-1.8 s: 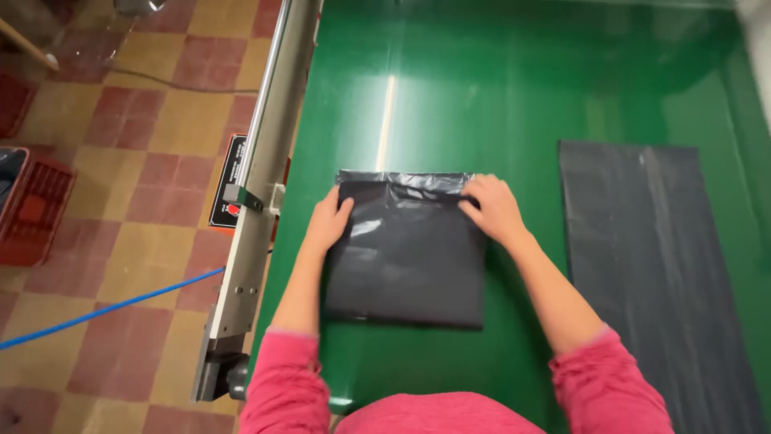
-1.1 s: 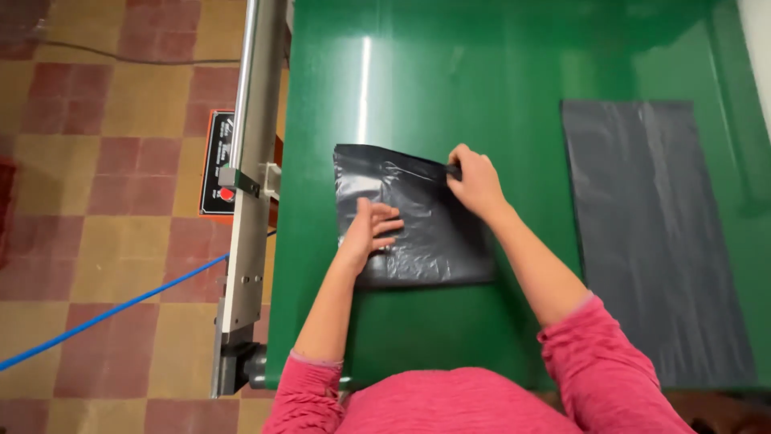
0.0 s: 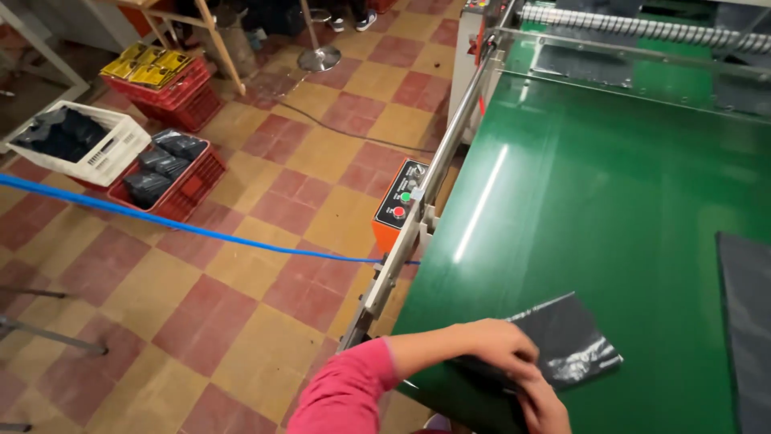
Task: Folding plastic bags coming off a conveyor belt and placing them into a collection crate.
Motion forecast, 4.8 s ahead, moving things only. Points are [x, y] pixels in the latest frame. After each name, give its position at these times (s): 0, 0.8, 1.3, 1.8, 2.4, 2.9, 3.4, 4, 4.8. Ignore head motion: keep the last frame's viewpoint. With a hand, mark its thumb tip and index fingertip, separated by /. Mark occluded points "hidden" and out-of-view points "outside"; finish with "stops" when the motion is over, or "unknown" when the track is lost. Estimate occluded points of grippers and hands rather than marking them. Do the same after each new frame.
black plastic bag: [548, 346] [568, 377] [464, 330] [464, 330] [464, 330] [464, 330] [464, 330] [464, 330] [435, 323]
black plastic bag: [747, 332] [747, 332] [747, 332] [747, 332] [724, 309] [768, 305] outside outside [418, 269]
left hand: [529, 369]/[523, 362] [551, 347]/[536, 335] unknown
right hand: [521, 387]/[513, 367] [585, 426]/[576, 416] unknown

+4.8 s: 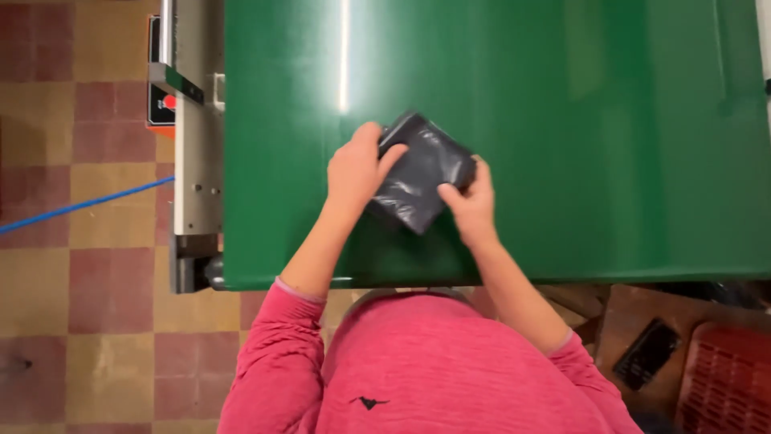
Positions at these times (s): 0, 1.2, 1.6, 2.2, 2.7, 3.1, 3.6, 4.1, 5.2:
black plastic bag: [416, 178] outside [671, 415] hidden hidden hidden hidden hidden hidden
black plastic bag: [422, 169] outside outside hidden hidden hidden hidden hidden hidden
black plastic bag: hidden hidden hidden [326, 151] [380, 160] [379, 176] [385, 183] [363, 144] [361, 161]
left hand: [410, 149]/[383, 141] [526, 287]/[529, 270] unknown
right hand: [446, 187]/[467, 154] outside outside [562, 357]/[573, 337] [445, 293]/[433, 275] [445, 303]/[432, 286] [450, 335]/[451, 325] [433, 98]/[440, 82] [424, 172]/[419, 164]

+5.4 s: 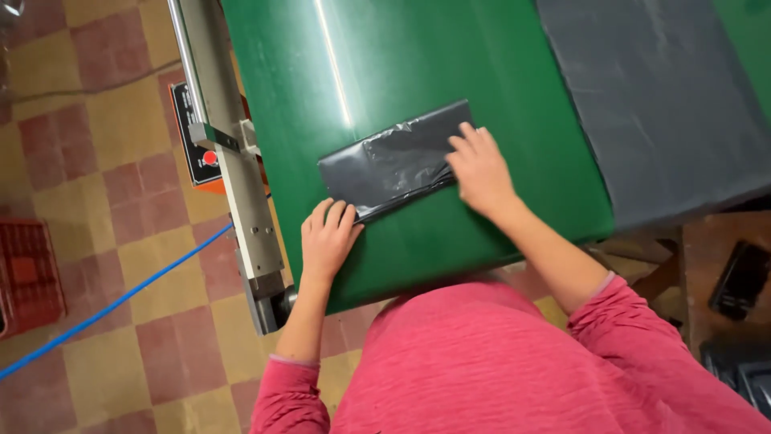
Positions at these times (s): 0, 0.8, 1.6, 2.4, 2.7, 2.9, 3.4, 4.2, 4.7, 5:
black plastic bag: [398, 162] [440, 159] [389, 200] stops
black plastic bag: [657, 102] [657, 102] [669, 115] [664, 38] [619, 25] [612, 21] [626, 19] [701, 40] [710, 105] [720, 112]
left hand: [359, 224]/[351, 207] [422, 149]/[401, 155] [705, 243]/[728, 228] [667, 102]/[687, 68] outside/[556, 5] [542, 6]/[536, 11] outside [656, 116]/[657, 89] [695, 73]/[669, 107] [714, 92]/[679, 87]
right hand: [457, 178]/[446, 166] [476, 178]/[468, 174] [708, 264]/[703, 251] outside outside outside outside [725, 98]/[723, 65] [725, 147]/[713, 146] [747, 128]/[725, 122]

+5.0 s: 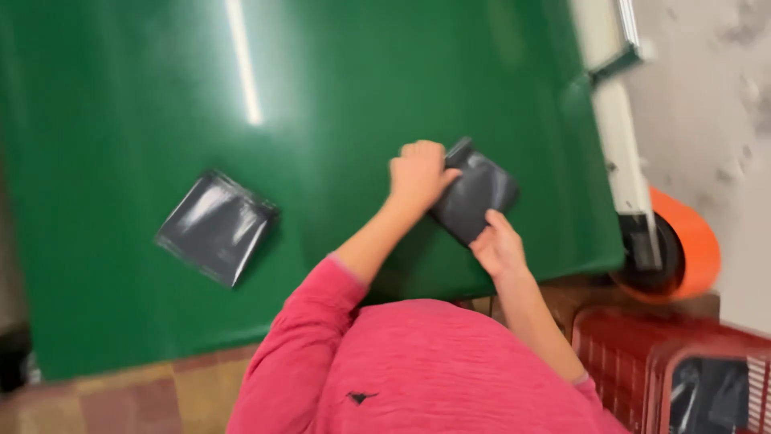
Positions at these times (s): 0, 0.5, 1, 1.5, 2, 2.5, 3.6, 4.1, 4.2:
black plastic bag: [217, 228] [248, 218] [239, 281] [302, 328] outside [527, 426] hidden hidden hidden
black plastic bag: [475, 193] [165, 235] [165, 288] [302, 368] outside [528, 424] hidden hidden hidden
black plastic bag: hidden hidden hidden hidden hidden [136, 223] outside outside outside
left hand: [457, 173]/[435, 162] [146, 228]/[121, 206] [168, 267]/[149, 254] [245, 349]/[242, 318] unknown
right hand: [487, 211]/[477, 202] [211, 241]/[221, 218] [197, 290]/[228, 258] [329, 385]/[352, 379] outside outside [66, 336]/[24, 312] [58, 361]/[29, 350] [35, 292]/[26, 282]

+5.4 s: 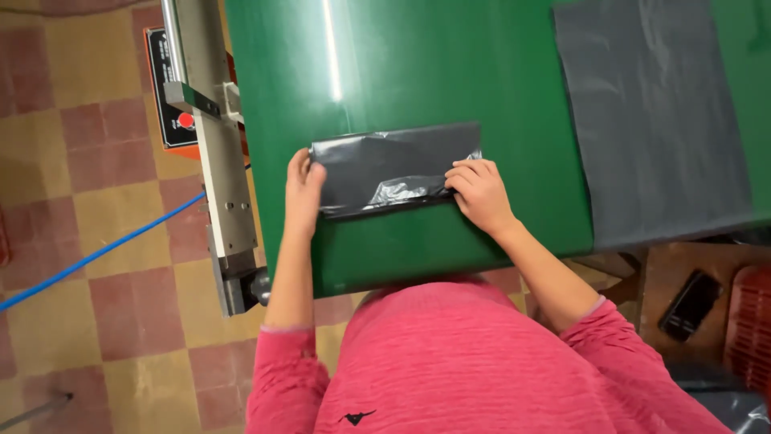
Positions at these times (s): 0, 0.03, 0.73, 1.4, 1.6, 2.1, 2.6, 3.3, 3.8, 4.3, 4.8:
black plastic bag: [396, 170] [398, 170] [451, 183] [503, 205] stops
black plastic bag: [653, 118] [653, 118] [653, 118] [653, 118] [647, 132] [605, 140] [599, 139] [602, 155] [623, 161] [623, 175] [657, 154]
left hand: [315, 168]/[315, 151] [328, 181]/[314, 157] [419, 156]/[410, 186] [631, 269]/[665, 248] [717, 281]/[767, 273] [722, 175]/[736, 163] [643, 69]/[625, 64] [617, 133]/[615, 127] [676, 239]/[662, 234] [692, 175]/[661, 186] [671, 207]/[663, 194]
right hand: [455, 190]/[451, 186] [458, 193]/[454, 188] [473, 209]/[467, 200] [662, 275]/[652, 267] [707, 271]/[698, 256] outside [765, 39]/outside outside [689, 244]/[693, 216] [739, 206]/[716, 198] [717, 188]/[718, 168]

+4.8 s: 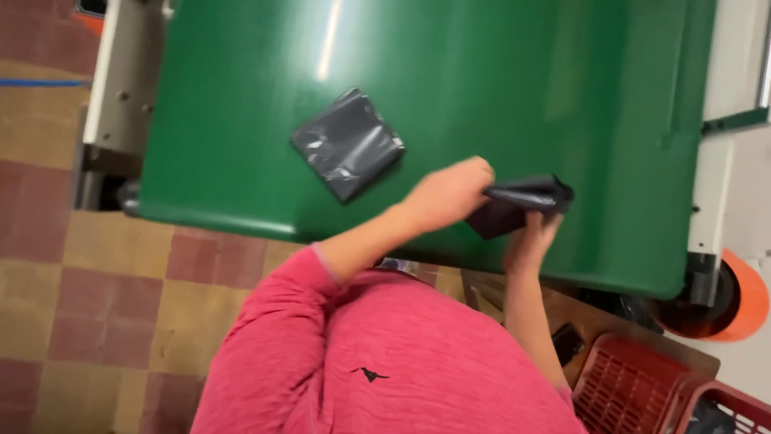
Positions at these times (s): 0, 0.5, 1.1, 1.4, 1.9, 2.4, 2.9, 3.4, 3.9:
black plastic bag: [348, 145] [364, 124] [399, 165] [462, 287] [625, 421] hidden hidden hidden hidden
black plastic bag: [520, 205] [357, 110] [441, 166] [526, 321] outside hidden hidden hidden hidden
left hand: [482, 201]/[479, 187] [357, 100]/[342, 66] [407, 162]/[425, 148] [422, 248]/[444, 223] [378, 331]/[382, 314] [302, 182]/[296, 160] [222, 51]/[236, 28] [202, 63]/[208, 51] [184, 46]/[190, 18]
right hand: [528, 209]/[536, 196] [381, 121]/[403, 111] [410, 181]/[431, 164] [494, 318]/[497, 324] [621, 429]/[622, 421] [459, 285]/[469, 277] [342, 127]/[331, 129] [319, 78]/[350, 84] [323, 43]/[353, 28]

